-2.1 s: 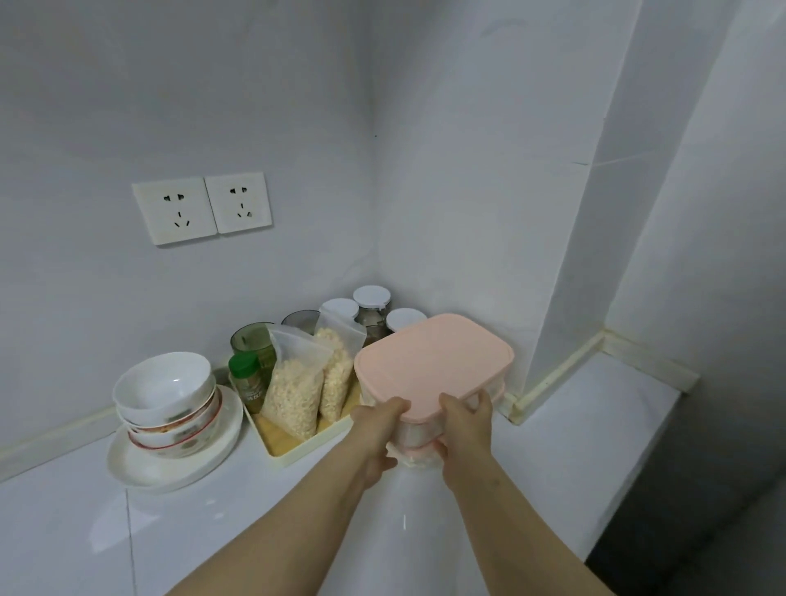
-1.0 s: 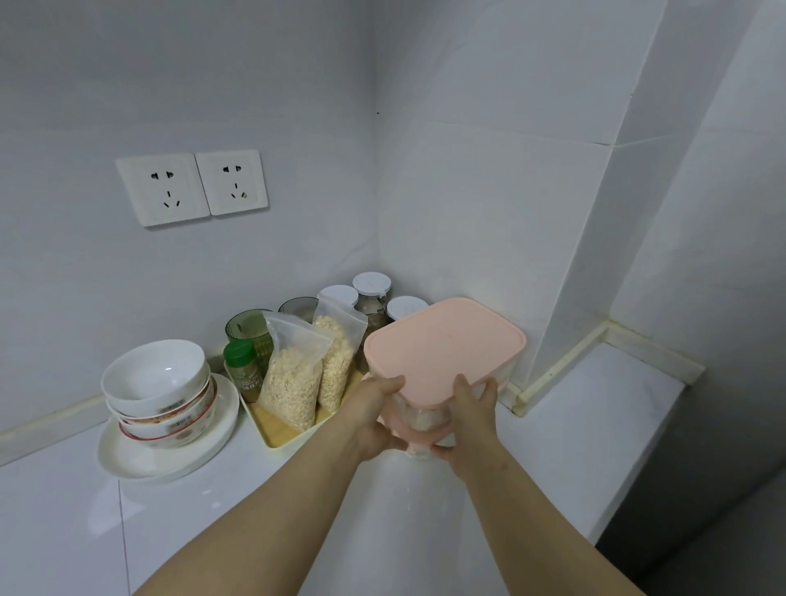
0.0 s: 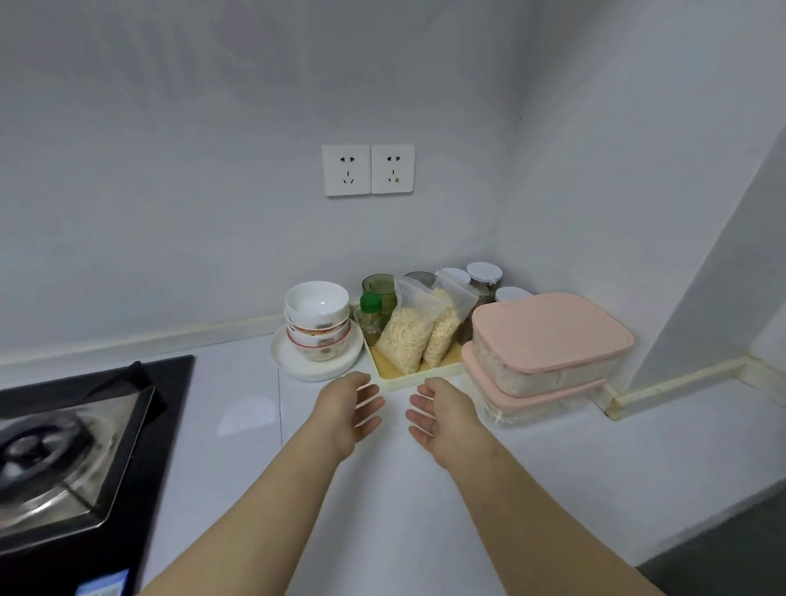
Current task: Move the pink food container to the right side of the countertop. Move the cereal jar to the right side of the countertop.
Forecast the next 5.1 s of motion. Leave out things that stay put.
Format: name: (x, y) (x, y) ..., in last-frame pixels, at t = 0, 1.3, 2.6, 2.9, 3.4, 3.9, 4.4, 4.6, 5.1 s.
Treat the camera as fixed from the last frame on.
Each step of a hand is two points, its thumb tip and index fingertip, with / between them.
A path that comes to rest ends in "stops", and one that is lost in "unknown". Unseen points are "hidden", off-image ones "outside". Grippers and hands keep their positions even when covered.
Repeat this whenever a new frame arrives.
glass cereal jar with cartoon lid: hidden hidden outside outside outside outside outside outside (131, 473)
right hand: (424, 386)/(410, 389) outside outside outside outside outside outside outside (234, 434)/(229, 437)

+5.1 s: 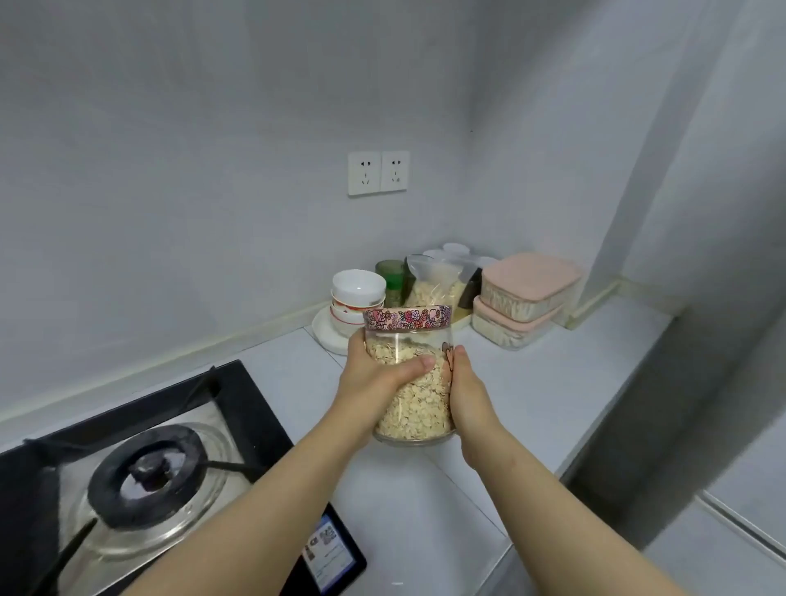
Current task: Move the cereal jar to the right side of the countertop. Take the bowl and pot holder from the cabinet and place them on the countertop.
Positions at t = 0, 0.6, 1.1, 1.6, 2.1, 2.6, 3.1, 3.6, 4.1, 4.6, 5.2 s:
glass cereal jar with cartoon lid: (411, 374) (464, 347) (465, 340) (461, 342) (461, 338) (458, 339) (458, 338) (459, 320) stops
left hand: (437, 362)/(392, 325) (509, 328)/(459, 304) (509, 324)/(456, 302) (495, 333)/(455, 298) (504, 329)/(452, 300) (500, 327)/(452, 306) (470, 341)/(449, 324) (426, 371)/(421, 365) outside outside outside
right hand: (451, 342)/(421, 359) (502, 308)/(483, 325) (499, 300)/(487, 319) (496, 301)/(475, 314) (500, 307)/(496, 308) (496, 316)/(487, 318) (490, 328)/(484, 332) (464, 373)/(464, 375) outside outside outside

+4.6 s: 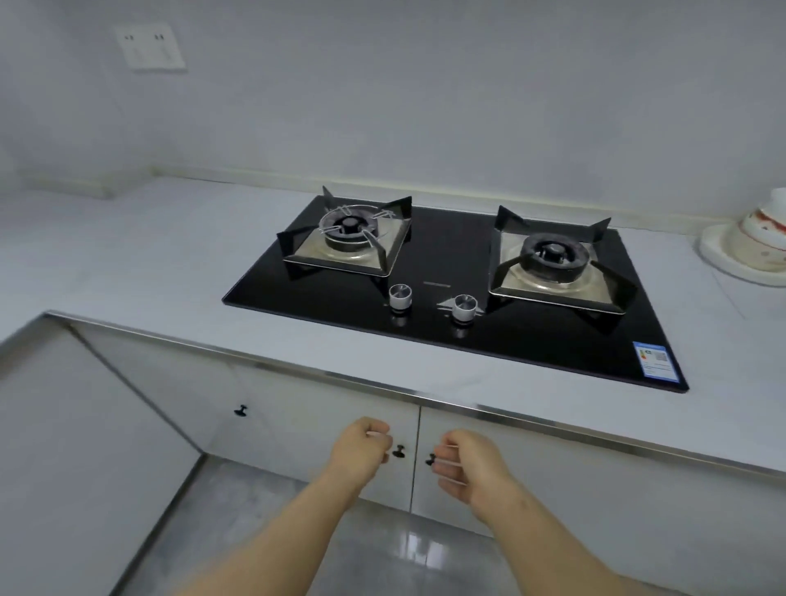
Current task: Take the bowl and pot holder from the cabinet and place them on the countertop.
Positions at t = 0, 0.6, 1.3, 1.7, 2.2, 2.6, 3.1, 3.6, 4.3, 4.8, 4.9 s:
white cabinet door with black knob: (329, 436) (329, 436) (309, 431) (324, 441) (282, 474) (228, 474) (211, 494) (206, 480) stops
white cabinet door with black knob: (540, 485) (540, 485) (540, 485) (540, 485) (540, 485) (540, 485) (540, 485) (531, 487) (515, 498) (578, 563) (584, 577)
left hand: (386, 440)/(390, 431) (363, 462)/(367, 454) (396, 453)/(398, 462) (376, 491)/(377, 496) (270, 499)/(267, 459) (143, 516)/(145, 493) (129, 484)/(154, 441) (407, 423)/(415, 410) (402, 486)/(410, 488) outside outside
right hand: (447, 447)/(445, 444) (413, 488)/(406, 488) (422, 458)/(426, 456) (397, 471)/(389, 457) (321, 571)/(290, 560) outside/(134, 586) (205, 520)/(195, 524) (448, 458)/(442, 458) (452, 478)/(451, 486) outside outside

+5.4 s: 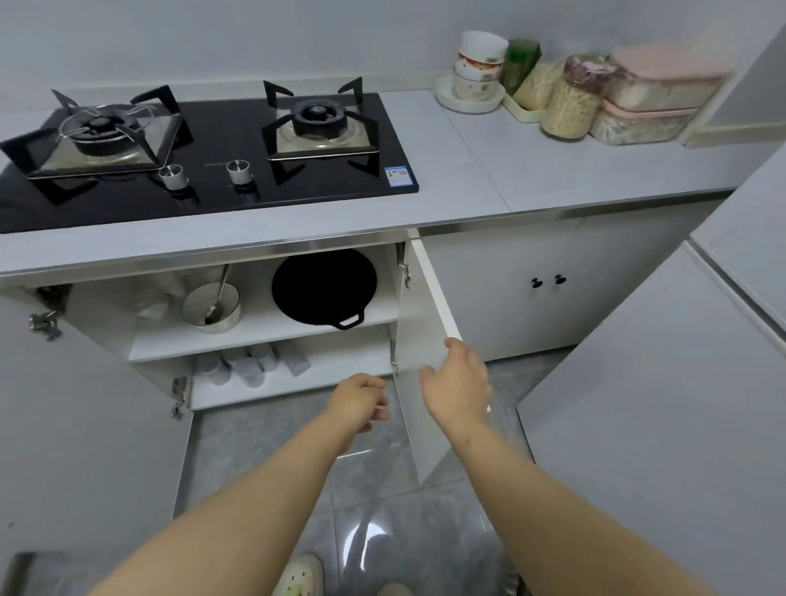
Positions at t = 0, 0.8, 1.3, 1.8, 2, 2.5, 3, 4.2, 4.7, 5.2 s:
white cabinet door with black knob: (427, 350) (415, 338) stops
white bowl with metal spoon: (212, 307) (212, 307) (205, 305) (212, 332) (197, 336) (88, 319) outside outside outside outside
left hand: (376, 395)/(386, 385) (176, 328)/(181, 327) (206, 313)/(205, 319) (196, 344)/(198, 341) (164, 353)/(172, 342) (34, 342)/(29, 338) outside outside outside outside
right hand: (431, 364)/(446, 338) (212, 335)/(205, 337) (249, 341)/(246, 343) (243, 332)/(241, 336) (220, 320)/(232, 321) (127, 285)/(115, 279) outside outside outside outside

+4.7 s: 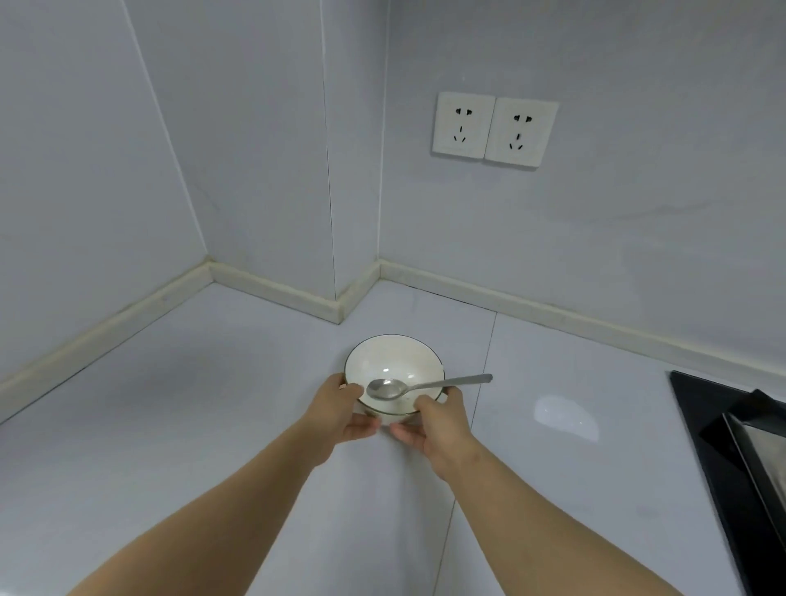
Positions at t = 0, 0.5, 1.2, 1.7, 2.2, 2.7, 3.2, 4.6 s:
left hand: (361, 389)/(366, 382) (391, 426)/(389, 427) unknown
right hand: (416, 406)/(421, 380) (466, 434)/(460, 430) unknown

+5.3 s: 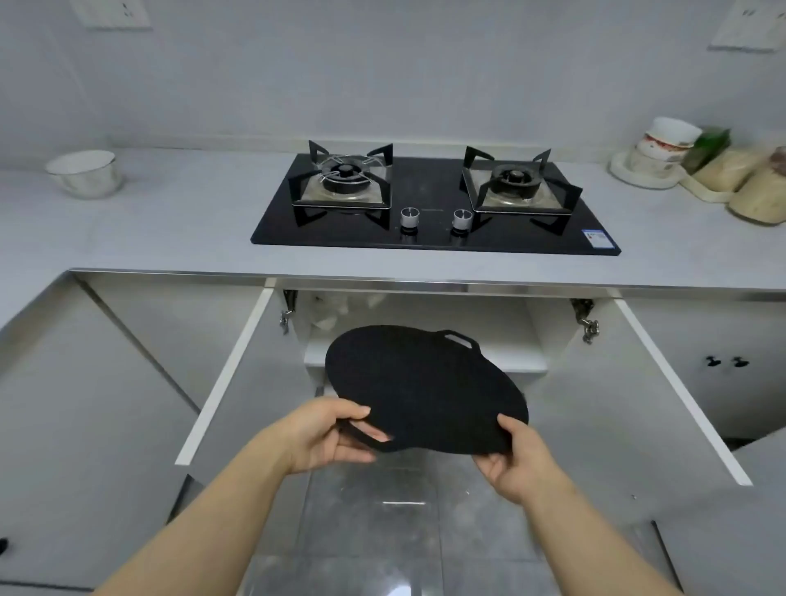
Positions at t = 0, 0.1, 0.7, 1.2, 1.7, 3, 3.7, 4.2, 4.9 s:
white cabinet door with black knob: (252, 399) (252, 399) (252, 399) (252, 399) (252, 399) (252, 399) (252, 399) (257, 407) (348, 372)
round black griddle with two handles: (426, 390) (420, 359) (339, 282) (199, 209) (145, 206) (162, 226) (159, 220) stops
left hand: (369, 411)/(384, 422) (353, 383)/(367, 388) (248, 280)/(268, 278) (52, 202)/(45, 197) (40, 205)/(53, 201) (48, 224)/(55, 231) (109, 245)/(123, 249) (197, 406)/(207, 414) (397, 345)/(399, 345)
right hand: (489, 415)/(480, 412) (481, 385)/(476, 381) (402, 277)/(391, 272) (176, 213)/(175, 215) (114, 198)/(112, 197) (132, 231)/(147, 240) (166, 257)/(158, 257) (244, 386)/(235, 384) (443, 375)/(434, 373)

